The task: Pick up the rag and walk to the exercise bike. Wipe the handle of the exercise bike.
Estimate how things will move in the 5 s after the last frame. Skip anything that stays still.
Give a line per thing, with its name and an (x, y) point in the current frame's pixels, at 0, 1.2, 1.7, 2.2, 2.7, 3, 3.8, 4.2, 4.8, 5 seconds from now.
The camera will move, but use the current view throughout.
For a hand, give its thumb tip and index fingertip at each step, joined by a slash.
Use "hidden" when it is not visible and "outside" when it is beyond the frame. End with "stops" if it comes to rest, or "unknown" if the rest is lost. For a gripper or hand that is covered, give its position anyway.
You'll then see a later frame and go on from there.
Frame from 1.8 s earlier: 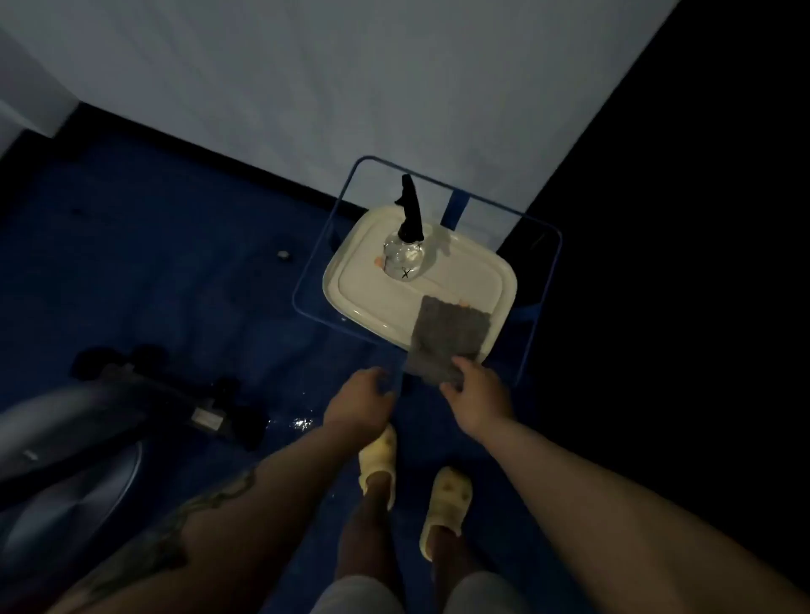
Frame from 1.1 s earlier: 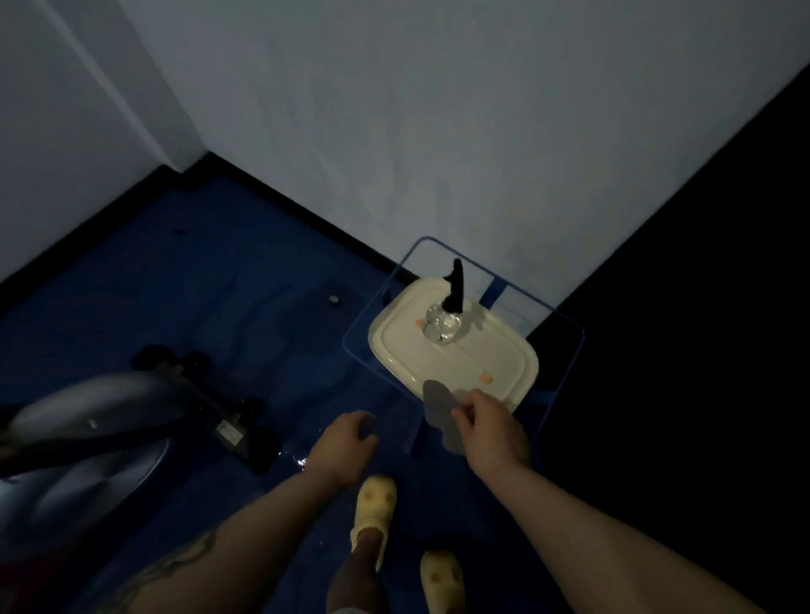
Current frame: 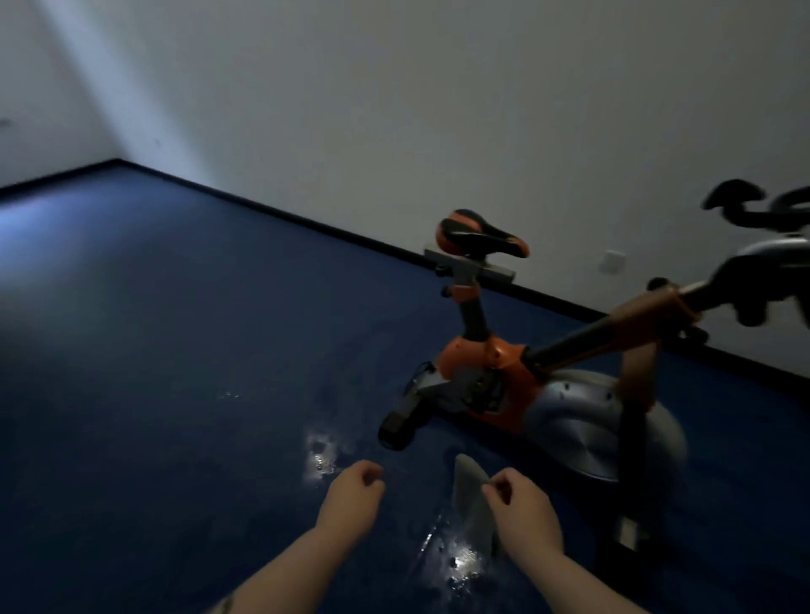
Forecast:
gray cloth rag: (473, 500) (333, 271) (347, 232) (388, 200) (436, 188) (468, 193) (557, 214) (587, 224) (707, 187) (764, 151)
left hand: (377, 482)/(384, 470) (280, 295)/(284, 295) (312, 238)/(317, 239) (365, 203)/(370, 204) (429, 183)/(435, 187) (468, 188)/(474, 192) (573, 206)/(578, 211) (614, 215)/(619, 222) (722, 196)/(734, 197) (755, 183)/(768, 181)
right hand: (483, 487)/(491, 502) (337, 267)/(340, 270) (351, 228)/(351, 231) (392, 198)/(392, 200) (442, 188)/(438, 188) (474, 193)/(470, 194) (564, 215)/(558, 214) (596, 225)/(591, 224) (716, 184)/(712, 184) (758, 154)/(756, 155)

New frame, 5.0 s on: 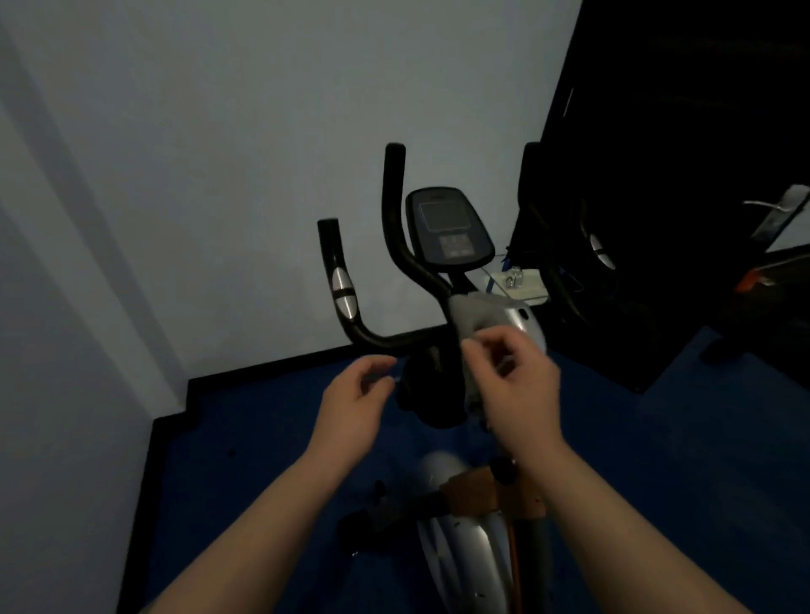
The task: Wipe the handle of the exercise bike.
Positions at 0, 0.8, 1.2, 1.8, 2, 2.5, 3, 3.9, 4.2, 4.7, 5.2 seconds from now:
gray cloth rag: (473, 332) (463, 362) (455, 375) (414, 366) (421, 376) (424, 407) (455, 363) (459, 364) (445, 364) (469, 365) (473, 326)
left hand: (387, 378)/(395, 359) (404, 364)/(425, 382) (396, 374)/(426, 380) (390, 364)/(425, 377) (398, 362)/(423, 383) (415, 346)/(439, 346) (420, 347)/(443, 344) (442, 343)/(454, 334) (432, 344)/(449, 329) (434, 344)/(451, 337) (431, 328)/(438, 318)
right hand: (467, 342)/(469, 344) (444, 395)/(441, 389) (430, 389)/(424, 393) (415, 353)/(408, 358) (421, 373)/(415, 375) (433, 387)/(425, 388) (454, 360)/(459, 353) (458, 360)/(456, 357) (444, 346)/(438, 342) (467, 359)/(471, 360) (467, 335)/(464, 332)

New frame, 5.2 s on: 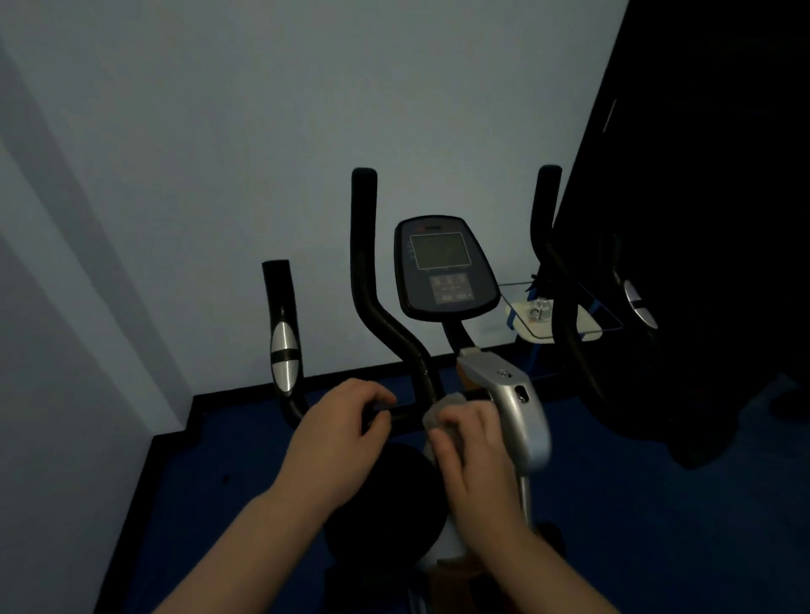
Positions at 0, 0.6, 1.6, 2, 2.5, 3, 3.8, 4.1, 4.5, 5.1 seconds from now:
gray cloth rag: (444, 415) (419, 390) (406, 355) (412, 373) (395, 350) (387, 345) (421, 402) (419, 416) (409, 377) (348, 286)
left hand: (390, 410)/(401, 397) (390, 408)/(400, 396) (386, 410)/(402, 401) (376, 384)/(388, 365) (320, 307)/(336, 304) (334, 328)/(348, 323) (378, 403)/(395, 391) (376, 401)/(394, 386) (308, 299)/(327, 288) (320, 261)/(328, 259)
right hand: (433, 428)/(431, 423) (413, 368)/(413, 368) (403, 328)/(406, 331) (411, 355)/(411, 358) (391, 337)/(393, 337) (383, 328)/(386, 327) (418, 380)/(422, 383) (416, 384)/(422, 388) (404, 357)/(407, 358) (342, 270)/(348, 268)

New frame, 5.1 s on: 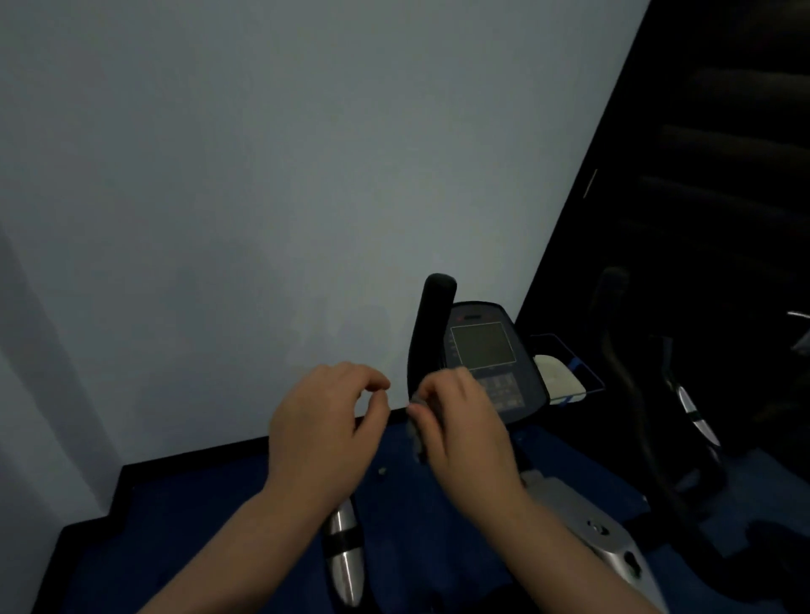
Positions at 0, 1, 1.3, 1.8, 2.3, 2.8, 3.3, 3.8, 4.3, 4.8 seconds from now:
gray cloth rag: (418, 428) (437, 381) (430, 305) (416, 346) (414, 411) (489, 477) (551, 601) (616, 583) (561, 559) outside
left hand: (381, 394)/(390, 390) (369, 391)/(384, 399) (369, 389)/(381, 395) (370, 401)/(383, 401) (370, 414)/(381, 408) (436, 494)/(452, 458) (526, 561)/(506, 482) (548, 596)/(515, 494) (538, 586)/(516, 497) (388, 582)/(388, 526)
right hand: (409, 405)/(416, 404) (432, 363)/(444, 359) (406, 302)/(411, 291) (403, 326)/(406, 321) (397, 397)/(396, 390) (474, 465)/(470, 461) (528, 567)/(534, 570) (614, 551)/(615, 541) (559, 543)/(547, 539) outside

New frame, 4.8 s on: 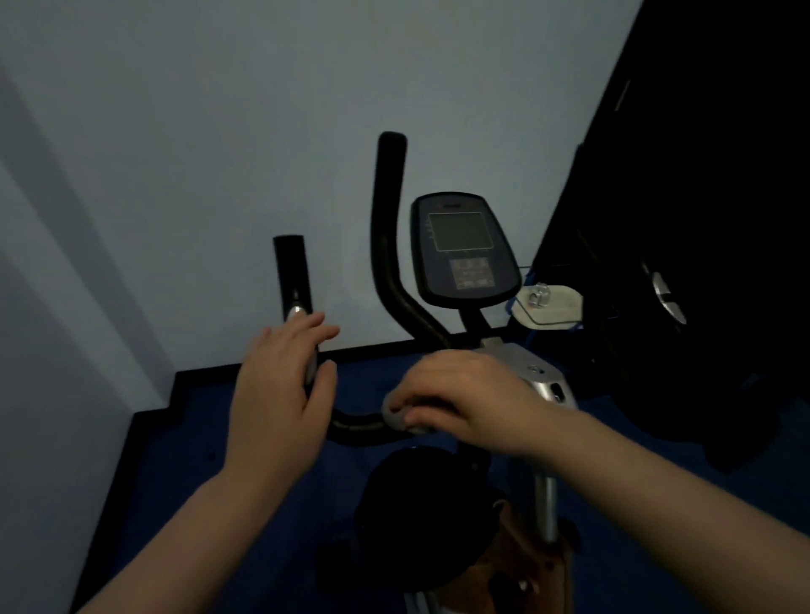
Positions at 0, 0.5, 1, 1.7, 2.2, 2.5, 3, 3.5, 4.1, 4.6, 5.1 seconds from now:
gray cloth rag: (402, 413) (375, 407) (353, 411) (311, 362) (293, 311) (299, 331) (282, 261) (290, 309) (298, 316) (336, 393) (388, 411)
left hand: (330, 362)/(337, 331) (314, 368)/(326, 337) (311, 363)/(322, 332) (296, 329)/(311, 309) (269, 259)/(300, 248) (250, 258)/(285, 231) (225, 261)/(256, 235) (253, 248)/(283, 221) (271, 299)/(308, 279) (289, 326)/(320, 302) (300, 344)/(334, 326)
right hand: (406, 416)/(395, 405) (357, 423)/(345, 394) (333, 426)/(352, 402) (284, 359)/(312, 354) (274, 311)/(282, 308) (284, 319)/(307, 303) (278, 245)/(284, 225) (312, 271)/(300, 287) (304, 294)/(313, 301) (323, 397)/(331, 382) (386, 425)/(372, 392)

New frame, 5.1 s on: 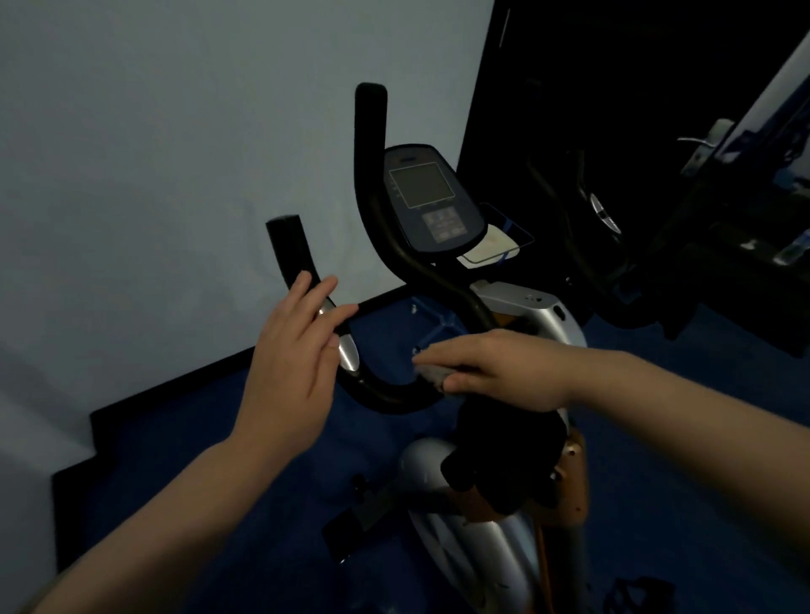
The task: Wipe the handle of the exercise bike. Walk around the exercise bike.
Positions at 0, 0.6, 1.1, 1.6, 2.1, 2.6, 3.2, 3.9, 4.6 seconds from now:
gray cloth rag: (433, 372) (389, 391) (349, 342) (310, 320) (301, 267) (325, 311) (425, 367) (362, 461) outside
left hand: (330, 333)/(353, 306) (331, 332)/(345, 304) (306, 290)/(322, 241) (256, 251)/(284, 210) (225, 249)/(256, 213) (310, 300)/(352, 268) (340, 326)/(370, 312) (313, 462)/(332, 408) outside
right hand: (438, 385)/(407, 360) (380, 408)/(391, 398) (329, 338)/(345, 334) (342, 253)/(333, 295) (324, 223)/(315, 240) (311, 299)/(339, 306) (421, 368)/(428, 349) (360, 486)/(369, 428) outside

